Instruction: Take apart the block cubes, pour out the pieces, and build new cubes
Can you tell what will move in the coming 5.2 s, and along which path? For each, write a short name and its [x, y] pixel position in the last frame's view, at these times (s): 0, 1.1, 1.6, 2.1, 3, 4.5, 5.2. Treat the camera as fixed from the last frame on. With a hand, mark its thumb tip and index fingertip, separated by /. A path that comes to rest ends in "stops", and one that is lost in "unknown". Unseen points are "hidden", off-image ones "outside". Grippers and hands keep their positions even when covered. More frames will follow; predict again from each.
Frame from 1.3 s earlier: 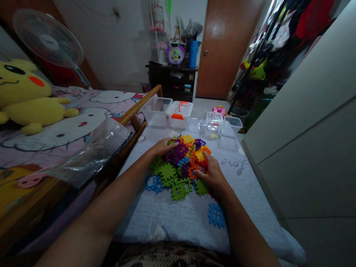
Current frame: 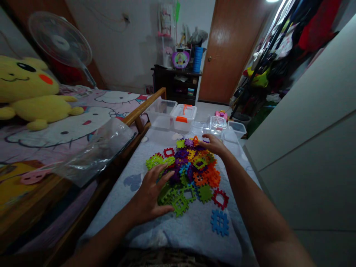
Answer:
pile of colorful block tiles: [188, 172] [187, 176] [190, 180] [190, 178] [188, 182] [184, 174] [191, 175]
left hand: [173, 207]/[175, 173] [185, 172]/[179, 145] [204, 181]/[206, 145] [181, 140]/[176, 137] [204, 150]/[204, 146] [192, 198]/[197, 195] [180, 187]/[185, 184]
right hand: [200, 143]/[201, 137] [188, 156]/[184, 147] [209, 171]/[205, 156] [211, 171]/[214, 160] [202, 170]/[204, 153] [196, 151]/[196, 152] [225, 170]/[220, 169]

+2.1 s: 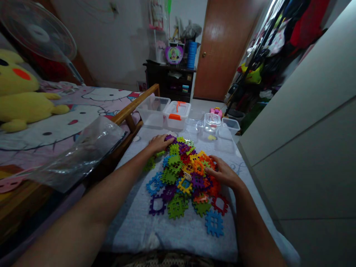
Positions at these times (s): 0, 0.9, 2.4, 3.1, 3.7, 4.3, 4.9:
left hand: [174, 139]/[169, 136] [197, 148]/[198, 144] [185, 197]/[190, 195] [173, 187]/[177, 184] [158, 159]/[158, 153] [179, 143]/[178, 140] [187, 156]/[191, 154]
right hand: [205, 169]/[208, 157] [196, 169]/[198, 151] [190, 150]/[190, 150] [218, 168]/[214, 167] [211, 165]/[206, 159] [223, 157]/[219, 156] [208, 147]/[207, 145]

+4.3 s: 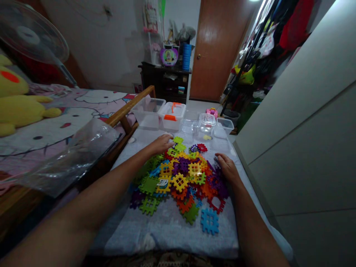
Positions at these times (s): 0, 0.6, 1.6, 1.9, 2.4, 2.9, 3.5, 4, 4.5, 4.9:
left hand: [174, 143]/[174, 140] [182, 156]/[186, 154] [153, 188]/[153, 162] [146, 193]/[148, 161] [188, 152]/[187, 148] [182, 159]/[183, 152] [148, 155]/[149, 154] [147, 155]/[147, 154] stops
right hand: [218, 156]/[214, 155] [203, 147]/[202, 144] [194, 174]/[188, 164] [220, 160]/[218, 157] [205, 167]/[202, 162] [212, 162]/[209, 159] [216, 167]/[215, 162] [224, 159]/[225, 159] [220, 168]/[219, 161] [217, 163]/[221, 156]

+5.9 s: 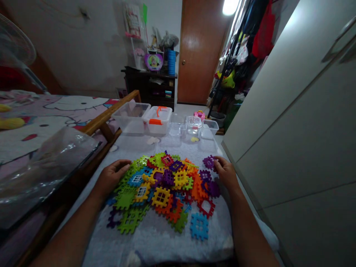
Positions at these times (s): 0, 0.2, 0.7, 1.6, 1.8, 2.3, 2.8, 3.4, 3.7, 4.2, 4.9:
purple lattice tile: [209, 163] [209, 163] [210, 162] [210, 162] [212, 157] [212, 151] stops
purple lattice tile: [210, 161] [209, 160] [210, 161] [210, 161] [212, 155] [212, 150] stops
right hand: [213, 160]/[212, 160] [213, 158]/[214, 157] [207, 163]/[214, 158] [207, 165]/[215, 162] [209, 159]/[217, 156] [209, 153]/[218, 152] [210, 157]/[214, 154] [208, 170]/[208, 169] [208, 153]/[218, 148] stops

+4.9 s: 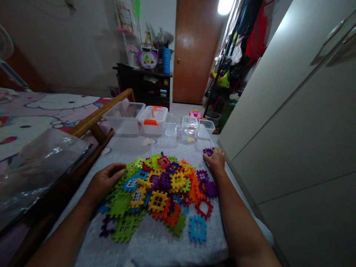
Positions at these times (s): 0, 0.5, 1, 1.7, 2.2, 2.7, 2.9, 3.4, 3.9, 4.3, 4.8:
solid purple tile: [211, 189] [211, 189] [211, 189] [214, 172] [207, 168] [205, 170] [203, 174] [210, 167] stops
right hand: [206, 154]/[213, 149] [206, 155]/[212, 149] [208, 171]/[208, 166] [210, 179]/[210, 169] [206, 174]/[202, 169] [203, 174]/[201, 170] [206, 172]/[205, 171] [217, 169]/[214, 168] [209, 170]/[213, 165] stops

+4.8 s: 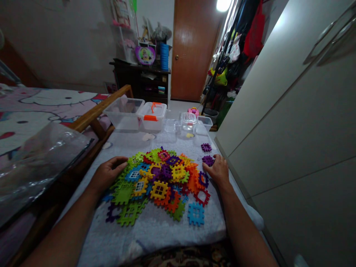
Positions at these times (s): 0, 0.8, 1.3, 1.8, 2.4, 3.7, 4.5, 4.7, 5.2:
solid purple tile: [208, 160] [207, 144] stops
purple window frame tile: [173, 160] [173, 160] [173, 160] [173, 160] [174, 160] [199, 157] stops
purple arch frame tile: [204, 179] [204, 179] [204, 179] [204, 179] hidden [204, 179] [207, 165] [207, 165] [200, 155]
left hand: [129, 163]/[128, 161] [128, 164]/[128, 161] [128, 164]/[128, 161] [128, 164]/[128, 161] [128, 164]/[128, 161] [177, 157]/[179, 153] [185, 166]/[187, 164] [188, 165]/[191, 161] [188, 168]/[188, 167]
right hand: [205, 163]/[212, 157] [205, 146]/[211, 142] [204, 149]/[212, 144] [204, 147]/[213, 142] [179, 164]/[172, 162] [206, 185]/[203, 175] [206, 171]/[206, 165] [207, 170]/[205, 161] [200, 160]/[199, 154]

